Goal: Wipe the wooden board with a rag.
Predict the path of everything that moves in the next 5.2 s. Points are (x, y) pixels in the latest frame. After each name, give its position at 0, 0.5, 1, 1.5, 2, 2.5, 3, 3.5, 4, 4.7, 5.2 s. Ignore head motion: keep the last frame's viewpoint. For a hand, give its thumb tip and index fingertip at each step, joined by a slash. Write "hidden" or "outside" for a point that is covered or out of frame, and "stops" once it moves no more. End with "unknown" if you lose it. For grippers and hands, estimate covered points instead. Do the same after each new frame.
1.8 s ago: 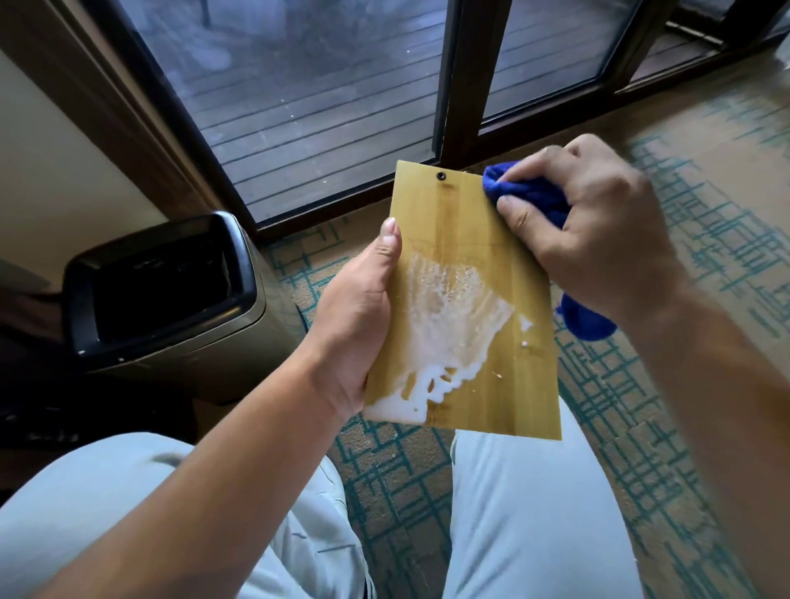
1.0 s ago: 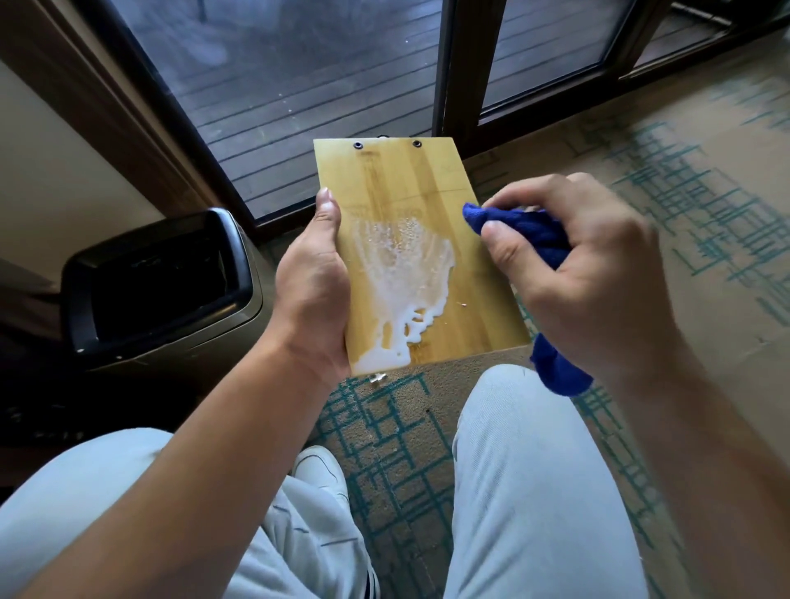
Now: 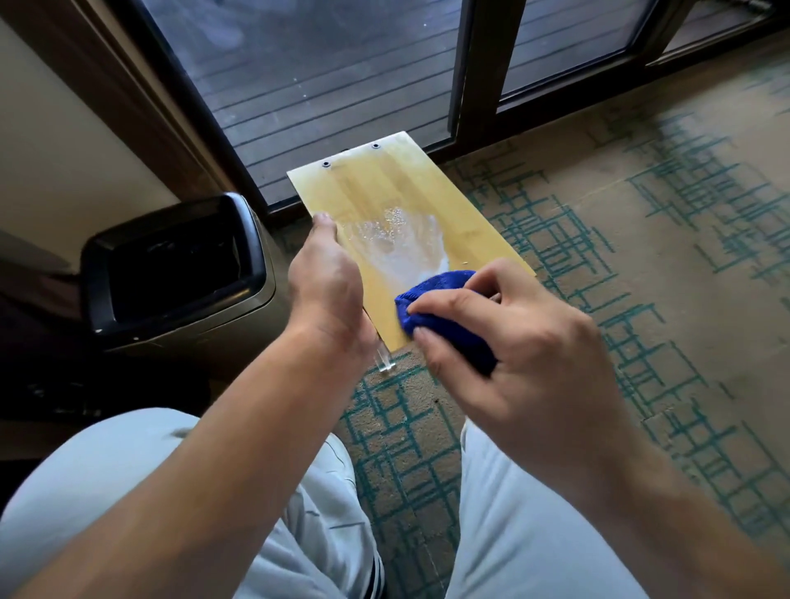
wooden clipboard: (400, 235) (392, 234) (415, 247) (452, 261) (460, 257) (454, 242) (439, 254) (442, 246) (423, 260) (436, 253) (441, 271)
blue rag: (452, 319) (437, 336) (527, 308) (560, 254) (586, 314) (525, 228) (500, 205) (515, 223) (456, 254) (486, 339) (430, 232)
left hand: (324, 213)/(362, 222) (318, 191)/(335, 206) (342, 208)/(389, 217) (376, 208)/(429, 221) (383, 194)/(463, 212) (372, 188)/(474, 194) (357, 183)/(463, 185) (364, 172)/(475, 176) (347, 193)/(458, 206) (353, 190)/(468, 212) (350, 189)/(457, 202)
right hand: (420, 327)/(417, 300) (409, 338)/(402, 310) (486, 300)/(476, 279) (522, 239)/(511, 220) (529, 301)/(511, 283) (500, 178)/(488, 170) (470, 185)/(458, 158) (508, 218)/(493, 142) (453, 284)/(436, 230) (455, 309)/(434, 261) (412, 242)/(394, 180)

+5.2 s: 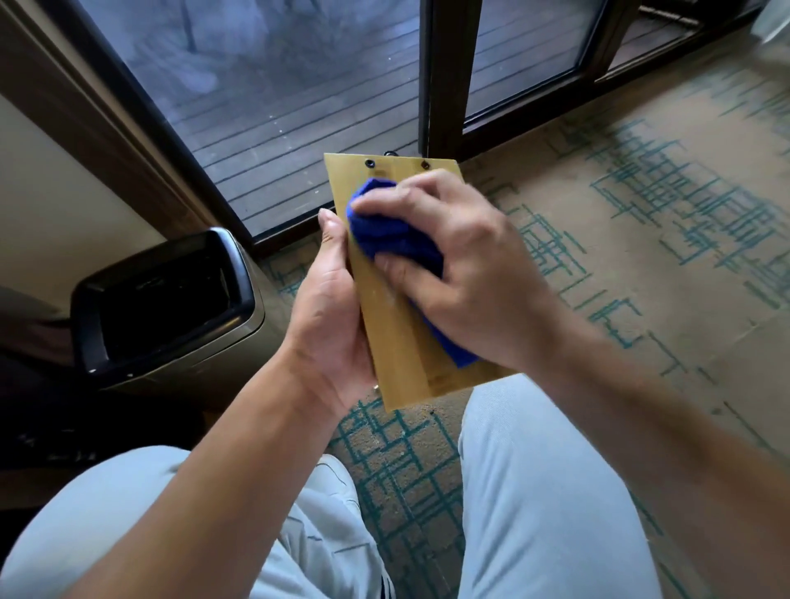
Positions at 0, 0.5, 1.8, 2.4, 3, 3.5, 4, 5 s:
wooden clipboard: (416, 282) (431, 291) (365, 237) (427, 266) (450, 230) (434, 310) (434, 341) (430, 357)
blue rag: (401, 247) (508, 260) (542, 356) (533, 345) (519, 324) (539, 349) (534, 377) (530, 352)
left hand: (326, 215)/(424, 219) (346, 223)/(437, 239) (277, 175)/(324, 200) (363, 207)/(388, 223) (413, 260)/(417, 249) (414, 329)/(414, 321) (416, 354)/(416, 350) (481, 333)/(466, 330)
right hand: (385, 257)/(364, 204) (484, 206)/(468, 162) (528, 324)/(511, 298) (479, 262)/(462, 243) (503, 209)/(480, 228) (531, 320)/(526, 309) (523, 350)/(519, 341) (528, 318)/(524, 310)

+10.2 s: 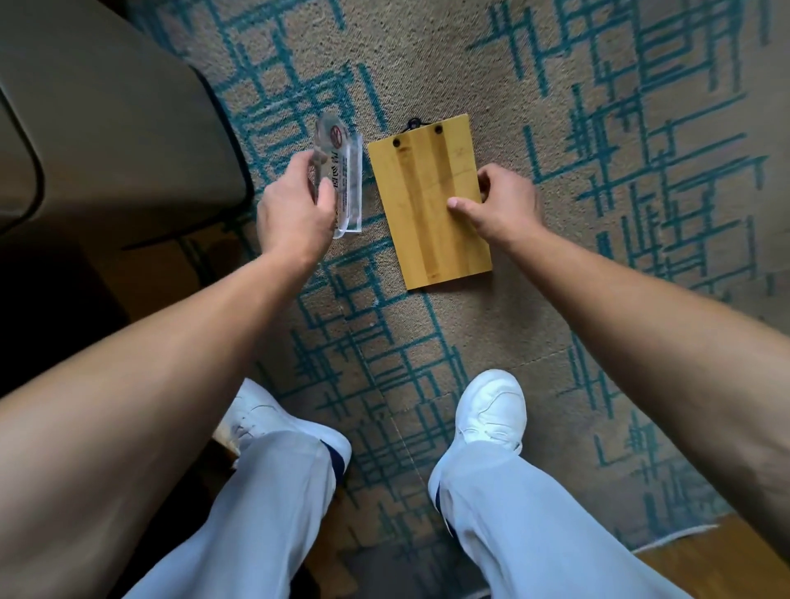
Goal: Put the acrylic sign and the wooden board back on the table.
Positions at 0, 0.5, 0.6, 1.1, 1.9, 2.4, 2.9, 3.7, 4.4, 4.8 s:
wooden clipboard: (432, 204) (476, 207) (523, 187) hidden hidden hidden hidden hidden hidden hidden
clear acrylic no-smoking sign: (338, 175) (318, 121) (316, 53) hidden hidden hidden hidden hidden hidden outside
left hand: (322, 176)/(314, 152) (288, 104)/(288, 81) (272, 11)/outside unknown
right hand: (447, 197)/(472, 182) (508, 190)/(512, 205) (567, 169)/(562, 189) unknown

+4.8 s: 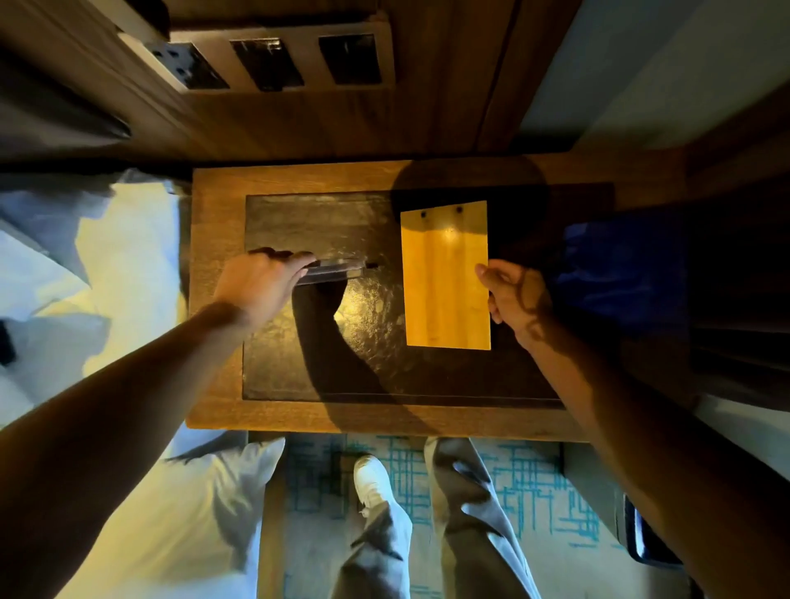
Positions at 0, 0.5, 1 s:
left hand: (303, 270)/(309, 252) (305, 273)/(304, 257) (324, 267)/(306, 264)
right hand: (482, 270)/(482, 270) (467, 273)/(480, 276) (476, 247)/(486, 260)

